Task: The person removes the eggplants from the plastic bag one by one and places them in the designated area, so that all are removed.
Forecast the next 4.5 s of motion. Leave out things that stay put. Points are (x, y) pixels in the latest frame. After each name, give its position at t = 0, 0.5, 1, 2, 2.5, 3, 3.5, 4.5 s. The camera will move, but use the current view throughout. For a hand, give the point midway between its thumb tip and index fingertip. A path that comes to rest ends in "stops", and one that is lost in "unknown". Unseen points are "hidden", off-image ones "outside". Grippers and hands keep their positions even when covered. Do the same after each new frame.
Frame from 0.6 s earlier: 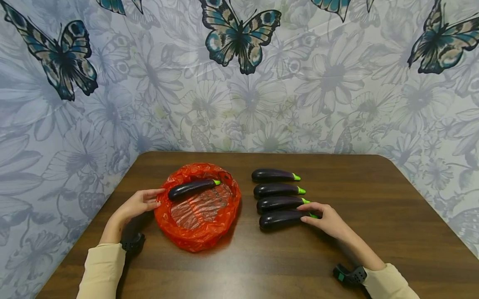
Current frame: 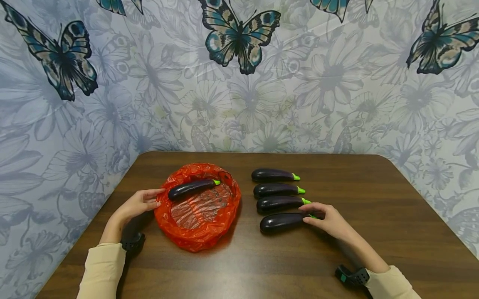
dark purple eggplant: (192, 188) (192, 188) (192, 188) (192, 188) (192, 189) (192, 189) (191, 186) (231, 180)
left hand: (161, 198) (161, 198) (160, 198) (161, 199) (161, 199) (163, 199) (163, 200) (163, 211)
right hand: (303, 215) (296, 198) (241, 164) (200, 175) (202, 185) (202, 186) (200, 179) (245, 174)

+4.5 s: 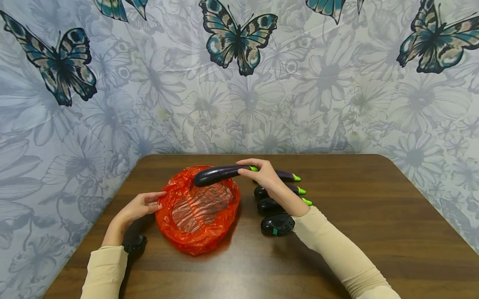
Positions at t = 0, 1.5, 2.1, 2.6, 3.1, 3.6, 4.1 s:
dark purple eggplant: (223, 173) (280, 207) (286, 233) (284, 239) (284, 239) (283, 240) hidden
right hand: (237, 167) (300, 207) (304, 230) (301, 235) stops

